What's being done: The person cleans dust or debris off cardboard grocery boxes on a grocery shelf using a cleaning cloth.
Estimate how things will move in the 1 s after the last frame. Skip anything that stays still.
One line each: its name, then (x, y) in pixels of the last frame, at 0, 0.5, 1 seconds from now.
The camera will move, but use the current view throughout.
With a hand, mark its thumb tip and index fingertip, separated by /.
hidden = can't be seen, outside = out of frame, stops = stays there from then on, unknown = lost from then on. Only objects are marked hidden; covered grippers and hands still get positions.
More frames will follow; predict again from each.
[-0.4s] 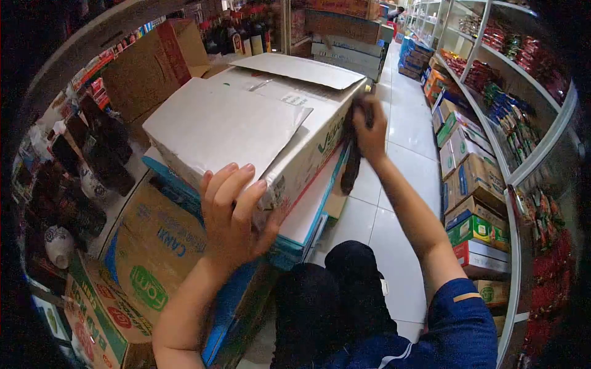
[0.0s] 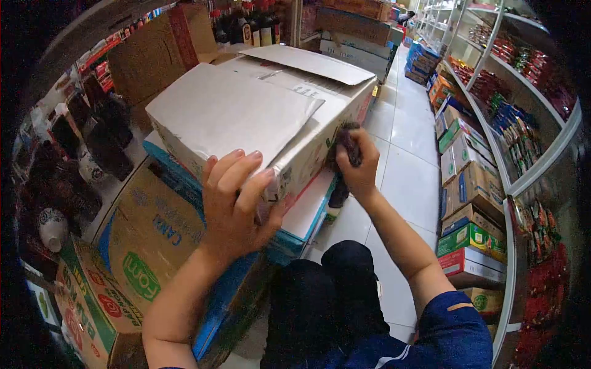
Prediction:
white cardboard box: (265, 120) (261, 140) (276, 153)
dark cleaning cloth: (344, 159) (319, 190) (344, 170)
left hand: (278, 198)/(269, 172) (264, 247)/(246, 161) (286, 257)/(270, 208)
right hand: (344, 139)/(350, 130) (304, 198)/(313, 185) (341, 160)/(351, 151)

